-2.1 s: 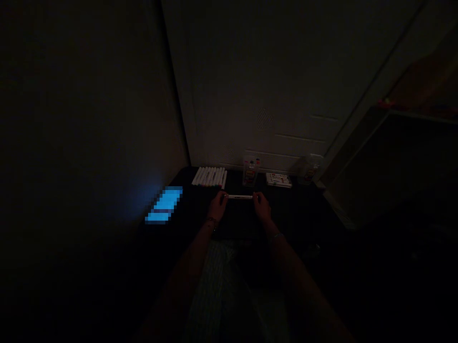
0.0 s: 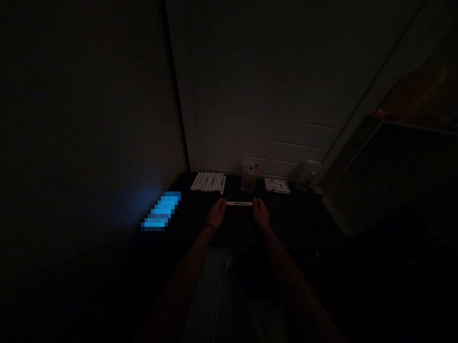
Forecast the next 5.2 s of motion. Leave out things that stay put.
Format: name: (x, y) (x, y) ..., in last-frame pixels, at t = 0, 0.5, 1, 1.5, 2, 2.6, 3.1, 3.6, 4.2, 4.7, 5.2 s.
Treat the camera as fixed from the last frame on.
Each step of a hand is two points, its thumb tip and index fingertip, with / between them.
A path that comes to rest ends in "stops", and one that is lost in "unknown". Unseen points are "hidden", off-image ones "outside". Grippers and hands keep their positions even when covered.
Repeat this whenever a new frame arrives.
left hand: (227, 203)/(229, 203) (227, 202)/(228, 202) (222, 194)/(224, 191) (242, 190)/(242, 181) (242, 197)/(243, 189) (241, 197)/(244, 191) (242, 198)/(244, 192) (242, 198)/(244, 192) (242, 198)/(244, 192) (242, 199)/(244, 192) (243, 199)/(247, 196)
right hand: (256, 201)/(253, 205) (256, 201)/(253, 204) (242, 212)/(239, 209) (240, 213)/(239, 211) (242, 211)/(239, 211) (241, 211)/(240, 212) (242, 211)/(240, 211) (242, 211)/(240, 210) (242, 210)/(240, 211) (243, 210)/(240, 210) (246, 206)/(245, 204)

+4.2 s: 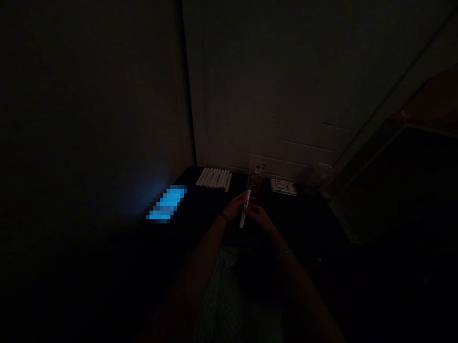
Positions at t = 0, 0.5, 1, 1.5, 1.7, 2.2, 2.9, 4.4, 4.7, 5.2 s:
white marker with green end: (245, 209) (245, 208) (251, 201) (256, 197) (252, 199) (257, 203) (277, 162) (261, 154) (261, 160) (259, 167)
left hand: (247, 197)/(249, 191) (247, 198)/(249, 190) (248, 198)/(252, 195) (249, 202)/(252, 196) (255, 214)/(256, 202) (257, 210)/(258, 207) (253, 203)/(249, 192) (250, 201)/(252, 200) (250, 201)/(253, 202) (250, 201)/(252, 205)
right hand: (246, 210)/(244, 210) (247, 209)/(244, 209) (251, 206)/(250, 204) (256, 204)/(253, 199) (255, 205)/(254, 199) (264, 205)/(269, 193) (294, 159)/(291, 154) (270, 144)/(267, 140) (266, 149)/(264, 147) (260, 162)/(261, 158)

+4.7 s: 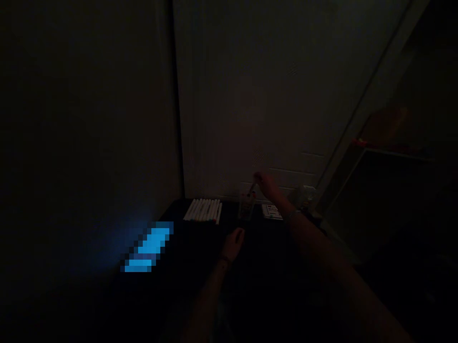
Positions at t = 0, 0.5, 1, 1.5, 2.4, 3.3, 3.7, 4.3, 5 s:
white marker with green end: (251, 190) (250, 197) (249, 204) stops
white marker: (219, 213) (219, 213) (219, 213) (219, 213) (220, 214) (225, 223) (226, 222) (223, 221) (229, 231)
right hand: (256, 179)/(253, 177) (251, 191)/(251, 188) (244, 224)/(239, 220) (248, 239)/(250, 228) (247, 238)/(248, 228) (246, 237)/(247, 229) (246, 237)/(248, 229) (246, 237)/(248, 228) (248, 233)/(247, 229)

